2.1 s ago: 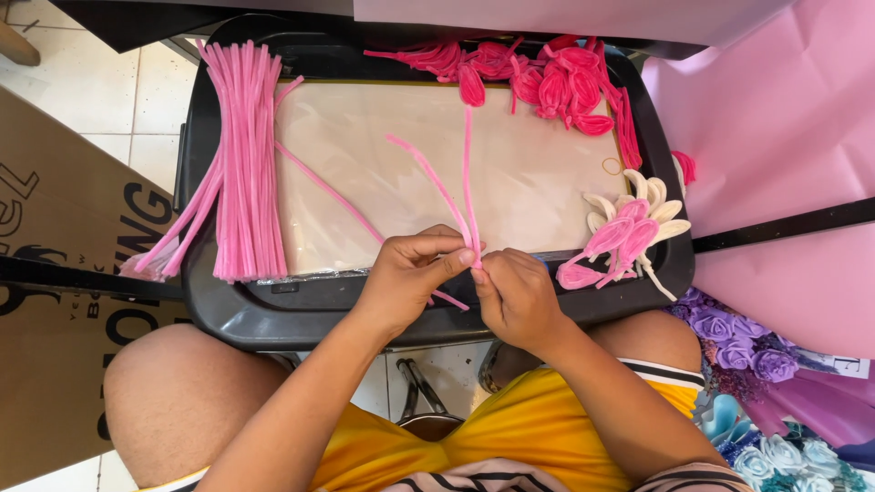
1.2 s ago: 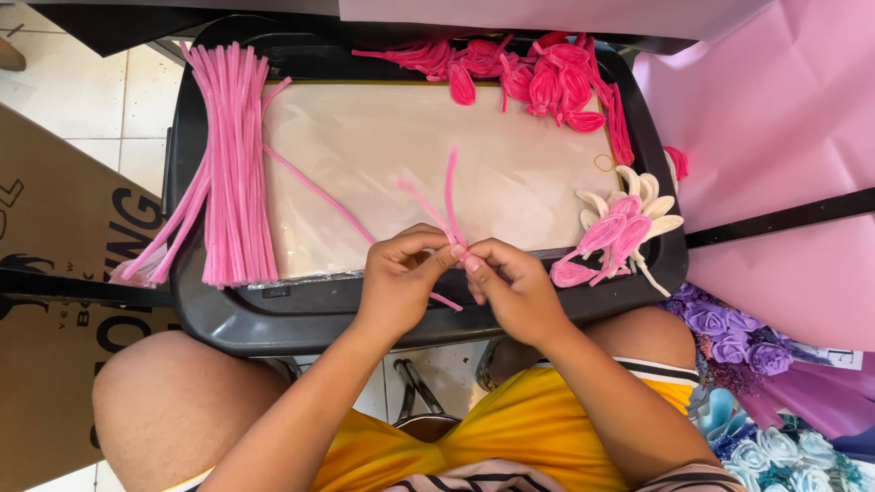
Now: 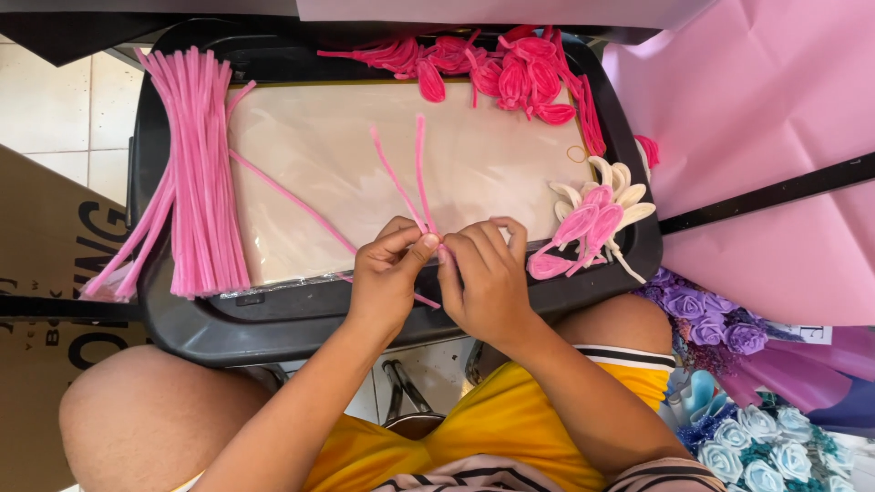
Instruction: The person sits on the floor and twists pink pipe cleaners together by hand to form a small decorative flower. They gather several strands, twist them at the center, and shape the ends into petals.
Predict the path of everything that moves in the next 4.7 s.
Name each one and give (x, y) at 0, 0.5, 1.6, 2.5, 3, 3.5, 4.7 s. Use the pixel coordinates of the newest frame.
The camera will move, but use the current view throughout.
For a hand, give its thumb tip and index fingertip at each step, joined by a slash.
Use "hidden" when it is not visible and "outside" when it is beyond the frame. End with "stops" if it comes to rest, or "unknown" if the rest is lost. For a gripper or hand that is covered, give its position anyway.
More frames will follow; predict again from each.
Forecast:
twisted pink pipe cleaner petal: (432, 236) (429, 236) (429, 235) (438, 243) (440, 254) (443, 254) (454, 255)
left hand: (435, 236)/(442, 238) (432, 234)/(435, 240) (438, 229)/(439, 234) (443, 250)/(432, 228) (441, 271)/(440, 249) (441, 267)/(443, 249) (455, 271)/(471, 272)
right hand: (440, 248)/(440, 248) (421, 257)/(436, 238) (430, 248)/(430, 243) (440, 253)/(441, 237) stops

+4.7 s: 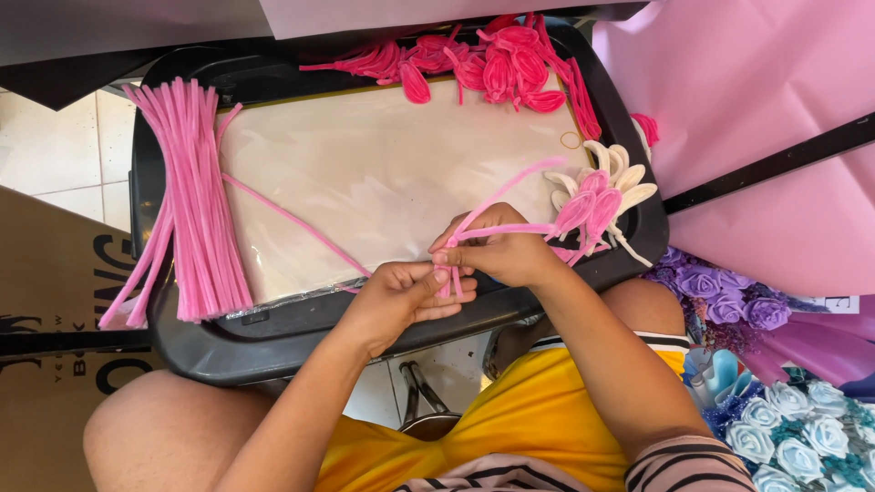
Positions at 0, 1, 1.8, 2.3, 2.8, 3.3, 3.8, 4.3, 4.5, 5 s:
twisted pink pipe cleaner petal: (448, 256) (444, 251) (438, 259) (440, 260) (438, 263) (438, 261) (420, 240) (408, 237) (408, 235) (434, 253)
left hand: (450, 272)/(468, 270) (434, 267)/(446, 260) (444, 276)/(456, 270) (444, 276)/(461, 273) (441, 273)/(459, 273) (447, 276)/(465, 280) (428, 257)/(447, 264) (421, 251)/(443, 253) (418, 247)/(440, 253) (441, 268)/(461, 280)
right hand: (436, 259)/(431, 250) (437, 249)/(435, 254) (428, 266)/(430, 273) (435, 263)/(436, 263) (435, 261)/(436, 258) (432, 264)/(445, 272) (423, 215)/(430, 201) (441, 196)/(456, 185) (498, 181)/(496, 164) (444, 239)/(432, 245)

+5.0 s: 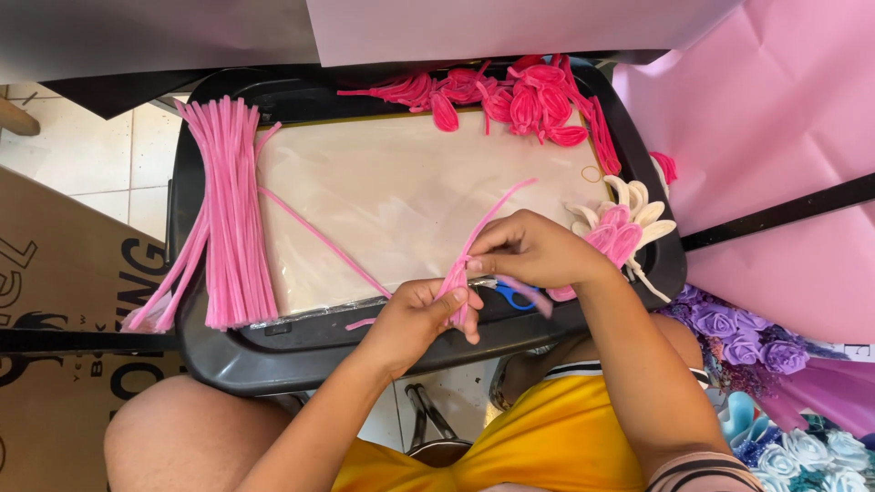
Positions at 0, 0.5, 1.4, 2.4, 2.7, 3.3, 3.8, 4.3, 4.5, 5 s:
twisted pink pipe cleaner petal: (458, 275) (456, 282) (463, 285) (456, 302) (462, 319) (437, 237) (432, 266) (453, 291) (458, 294) (453, 280)
left hand: (462, 290)/(482, 303) (462, 293)/(489, 302) (470, 306)/(485, 326) (463, 315)/(459, 341) (443, 326)/(445, 353) (448, 260)/(464, 256) (447, 269)/(466, 303) (469, 295)/(474, 329) (474, 300)/(483, 331) (447, 274)/(476, 288)
right hand: (469, 261)/(457, 267) (455, 284)/(447, 286) (450, 280)/(463, 293) (465, 291)/(451, 300) (480, 323)/(491, 333) (442, 251)/(443, 262) (436, 300)/(455, 325) (446, 292)/(445, 300) (447, 287)/(448, 298) (446, 268)/(445, 277)

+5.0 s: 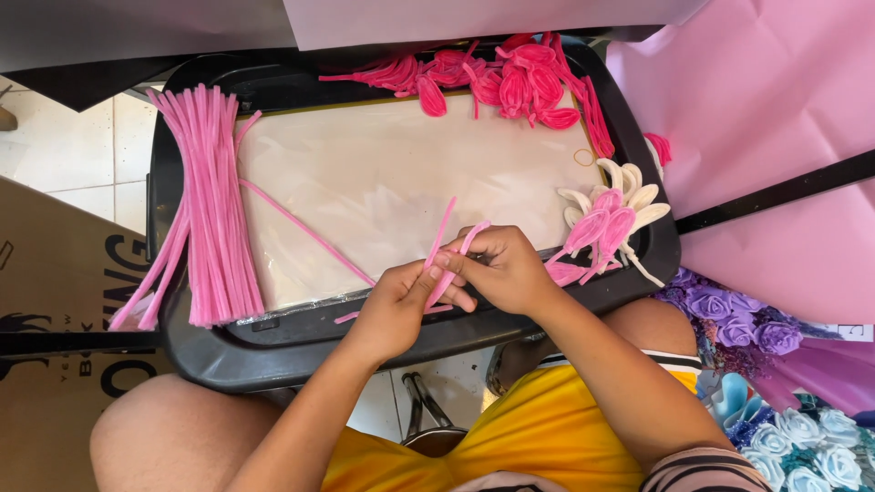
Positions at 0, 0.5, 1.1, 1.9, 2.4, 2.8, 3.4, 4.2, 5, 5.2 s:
left hand: (437, 265)/(467, 279) (445, 270)/(470, 295) (444, 264)/(459, 291) (454, 274)/(464, 295) (457, 278)/(460, 308) (454, 288)/(455, 315) (451, 274)/(455, 302) (447, 274)/(456, 301) (447, 266)/(449, 297) (447, 274)/(449, 303)
right hand: (434, 259)/(434, 268) (428, 276)/(427, 288) (424, 269)/(418, 271) (430, 259)/(436, 277) (428, 277)/(434, 294) (427, 284)/(432, 291) (432, 270)/(439, 276) (418, 267)/(421, 278) (430, 259)/(434, 262) (436, 264)/(442, 268)

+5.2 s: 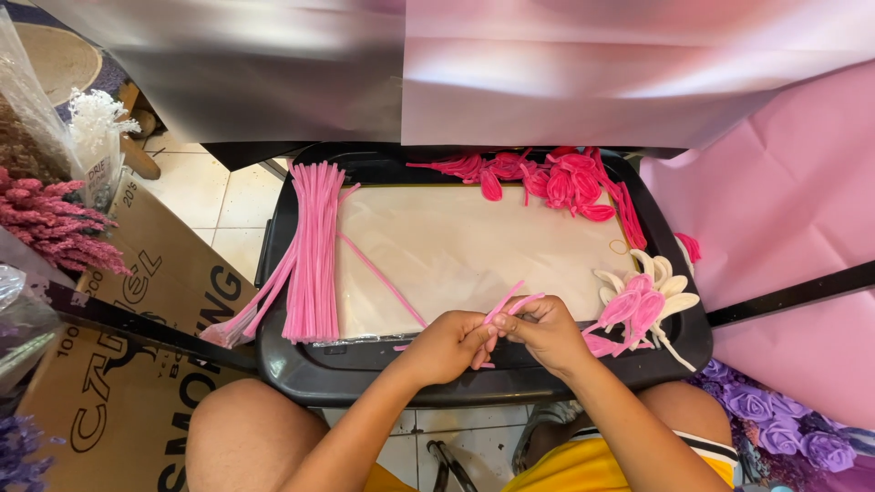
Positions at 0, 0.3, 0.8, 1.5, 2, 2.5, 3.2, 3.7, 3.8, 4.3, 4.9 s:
twisted pink pipe cleaner petal: (494, 321) (490, 324) (490, 314) (493, 341) (496, 345) (499, 339) (485, 314) (490, 332) (495, 342) (508, 351) (499, 345)
left hand: (494, 327)/(493, 353) (496, 332)/(497, 359) (493, 317)/(494, 343) (501, 343)/(489, 366) (501, 353)/(490, 379) (495, 346)/(489, 372) (489, 323)/(489, 348) (490, 339)/(489, 364) (493, 344)/(488, 370) (497, 354)/(497, 377) (504, 343)/(492, 367)
right hand: (486, 317)/(490, 322) (479, 317)/(486, 326) (493, 314)/(492, 315) (507, 337)/(498, 338) (507, 342)/(501, 345) (502, 341)/(507, 351) (495, 319)/(485, 314) (498, 330)/(495, 331) (505, 344)/(509, 332) (519, 361)/(519, 348) (511, 346)/(505, 349)

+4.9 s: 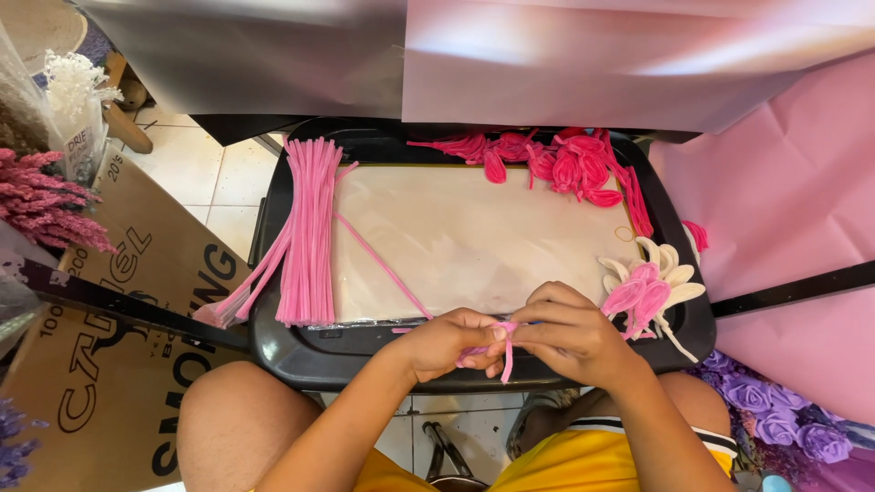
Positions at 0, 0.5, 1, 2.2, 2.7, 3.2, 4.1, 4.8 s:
twisted pink pipe cleaner petal: (500, 335) (501, 334) (487, 322) (491, 334) (487, 295) (485, 285) (480, 291) (486, 298)
left hand: (505, 332)/(492, 357) (509, 333)/(494, 362) (502, 323)/(486, 354) (487, 328)/(481, 355) (480, 297)/(484, 321) (482, 291)/(483, 317) (472, 290)/(472, 318) (479, 304)/(477, 332)
right hand: (513, 337)/(507, 340) (507, 331)/(513, 336) (506, 322)/(499, 322) (499, 334)/(497, 333) (496, 299)/(485, 286) (482, 289)/(481, 285) (485, 288)/(489, 300) (485, 296)/(496, 313)

